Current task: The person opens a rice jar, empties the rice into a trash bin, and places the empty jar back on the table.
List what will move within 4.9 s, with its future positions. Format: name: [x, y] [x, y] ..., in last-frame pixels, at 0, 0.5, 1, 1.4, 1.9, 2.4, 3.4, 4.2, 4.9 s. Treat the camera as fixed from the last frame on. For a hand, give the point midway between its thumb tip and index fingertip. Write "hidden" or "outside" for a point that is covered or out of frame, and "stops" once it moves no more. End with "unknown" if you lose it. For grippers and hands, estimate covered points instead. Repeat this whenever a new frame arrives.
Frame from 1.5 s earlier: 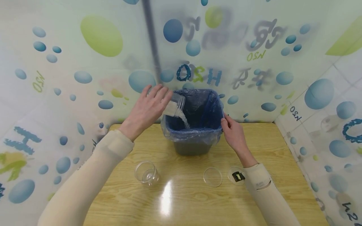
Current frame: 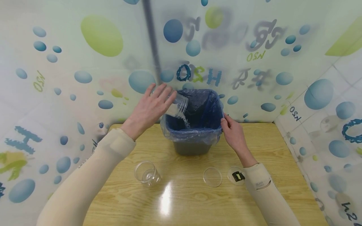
clear plastic rice jar: [171, 103] [173, 105] [176, 108] [178, 109] [179, 110] [179, 111] [179, 110] [183, 109] [182, 104]
left hand: [165, 97] [168, 101] [169, 104] [171, 105] [176, 107] [178, 109] [176, 110] [180, 108] unknown

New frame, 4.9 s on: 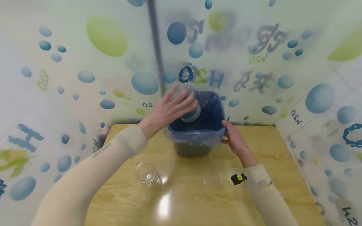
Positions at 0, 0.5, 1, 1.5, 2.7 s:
clear plastic rice jar: [184, 105] [183, 101] [182, 104] [172, 110] [164, 156]
right hand: [221, 120] [221, 120] [220, 120] [220, 120] [237, 125]

